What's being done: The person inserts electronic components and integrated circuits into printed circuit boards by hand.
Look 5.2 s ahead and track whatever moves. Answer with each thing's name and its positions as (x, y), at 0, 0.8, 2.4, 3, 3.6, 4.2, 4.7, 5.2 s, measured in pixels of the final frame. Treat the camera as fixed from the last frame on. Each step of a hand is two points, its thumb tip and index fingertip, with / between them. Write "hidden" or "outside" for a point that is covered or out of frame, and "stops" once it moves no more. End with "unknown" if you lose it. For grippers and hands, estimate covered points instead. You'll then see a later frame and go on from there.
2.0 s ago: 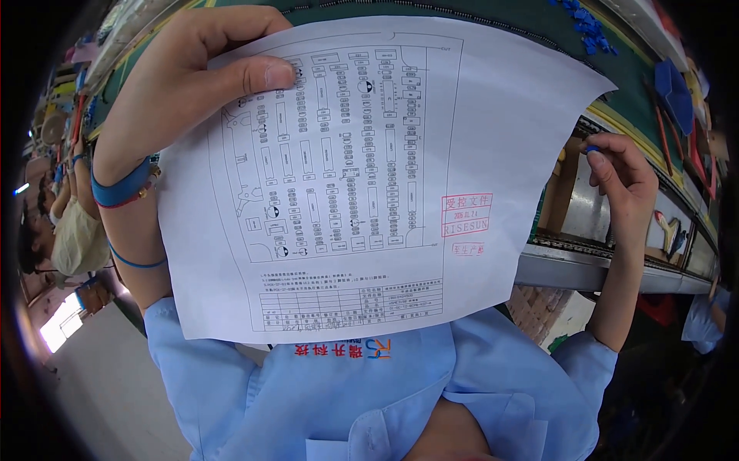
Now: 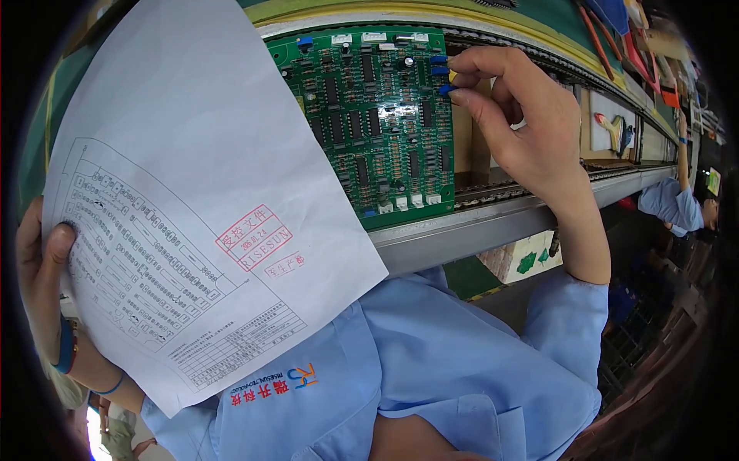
white assembly drawing sheet: (202, 219) (204, 215) (167, 137) (159, 119) hidden hidden hidden hidden
left hand: (72, 236)/(69, 209) (68, 243)/(62, 208) (72, 235)/(72, 189) (61, 226)/(64, 194) unknown
right hand: (455, 94)/(444, 65) (454, 100)/(440, 76) (529, 61)/(505, 57) (523, 45)/(506, 50) (602, 25)/(573, 0) unknown

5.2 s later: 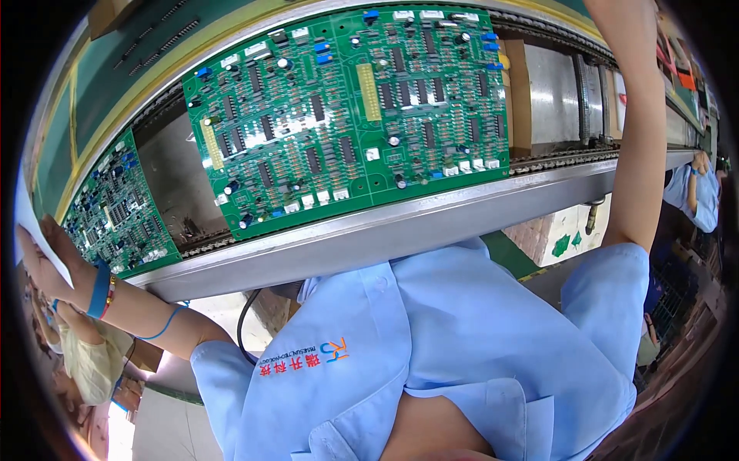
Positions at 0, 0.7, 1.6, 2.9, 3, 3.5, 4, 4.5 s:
white assembly drawing sheet: (32, 221) hidden (129, 70) (169, 3) (169, 12) (204, 30) stops
transistor with silver heatsink: hidden hidden hidden (593, 109) (591, 110) (558, 104) (554, 131) (554, 139)
right hand: outside (566, 0)/outside (581, 11)/outside (586, 144)/(577, 83) (586, 133)/(575, 84) (574, 150)/(571, 63) (555, 181)/(558, 79) (548, 193)/(567, 97)

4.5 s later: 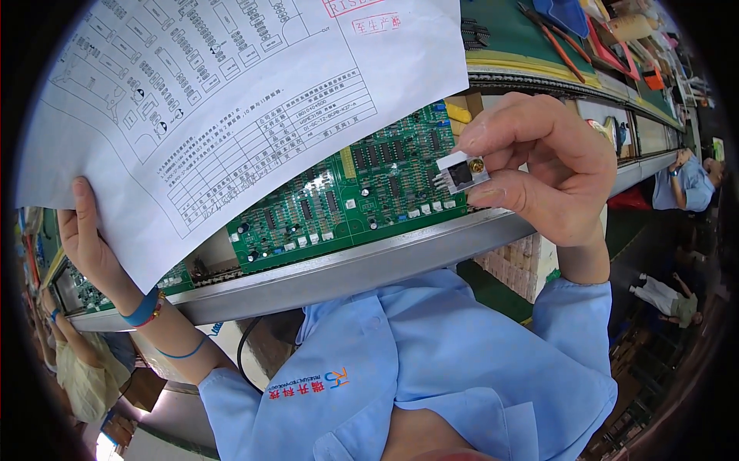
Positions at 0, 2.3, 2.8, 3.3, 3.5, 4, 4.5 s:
white assembly drawing sheet: (225, 98) hidden hidden (125, 174) (60, 212) (37, 212) (82, 262)
transistor with silver heatsink: (462, 172) (373, 199) (371, 200) (373, 201) stops
right hand: (466, 211)/(462, 141) (391, 199)/(374, 192) (394, 198)/(374, 195) (395, 207)/(378, 197) (385, 210)/(372, 197) outside (214, 1)/outside

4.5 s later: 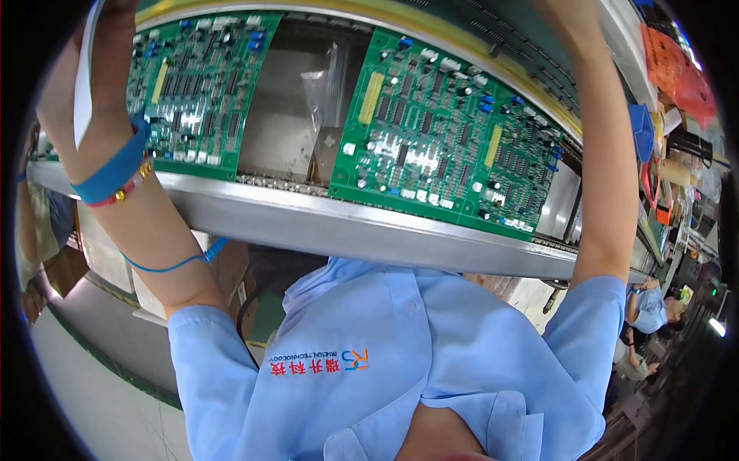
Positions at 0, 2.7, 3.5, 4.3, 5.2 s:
white assembly drawing sheet: (84, 75) hidden outside outside hidden
right hand: outside (409, 173)/(413, 159) (570, 38)/(571, 33) (568, 50)/(576, 49) (486, 130)/(480, 101)

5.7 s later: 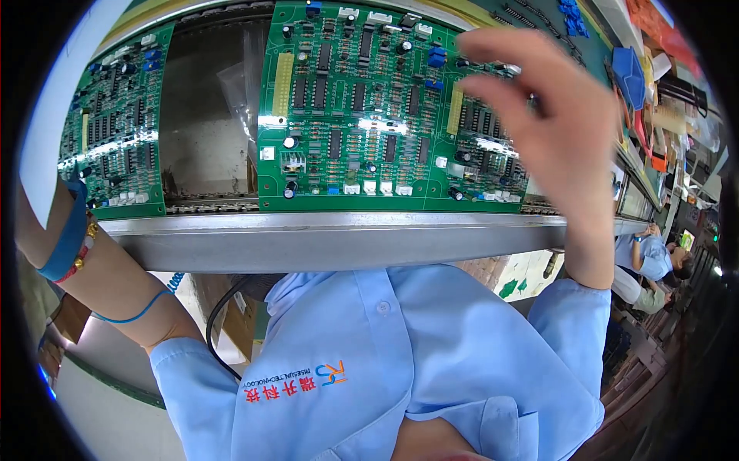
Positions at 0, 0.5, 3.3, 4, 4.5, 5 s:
white assembly drawing sheet: hidden hidden (650, 215) (664, 219) (650, 242) hidden

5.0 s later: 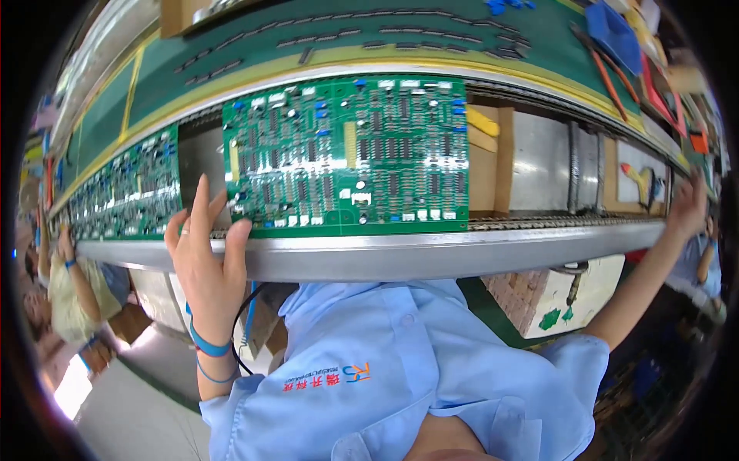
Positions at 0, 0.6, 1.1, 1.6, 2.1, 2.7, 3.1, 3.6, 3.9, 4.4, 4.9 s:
green circuit board panel: (341, 156) (524, 166) (557, 167) stops
black integrated circuit chip: (456, 50) (456, 50) (459, 49) (578, 139) (522, 152) (534, 153) (532, 154) (531, 157) (529, 156) (530, 160) (530, 166)
left hand: (242, 223)/(207, 179) (441, 238)/(451, 162) (434, 281)/(446, 243) (414, 282)/(432, 246) (420, 305)/(454, 238) (399, 270)/(399, 234) (388, 289)/(392, 260) (376, 281)/(385, 259) (376, 274)/(382, 256) (376, 251)/(382, 241) (378, 224)/(386, 222)
right hand: (695, 182)/(692, 164) (486, 54)/(488, 41) (476, 60)/(478, 50) (575, 146)/(583, 142) (518, 172)/(527, 174) (532, 170)/(540, 178) (535, 172)/(542, 179) (535, 177)/(543, 180) stops

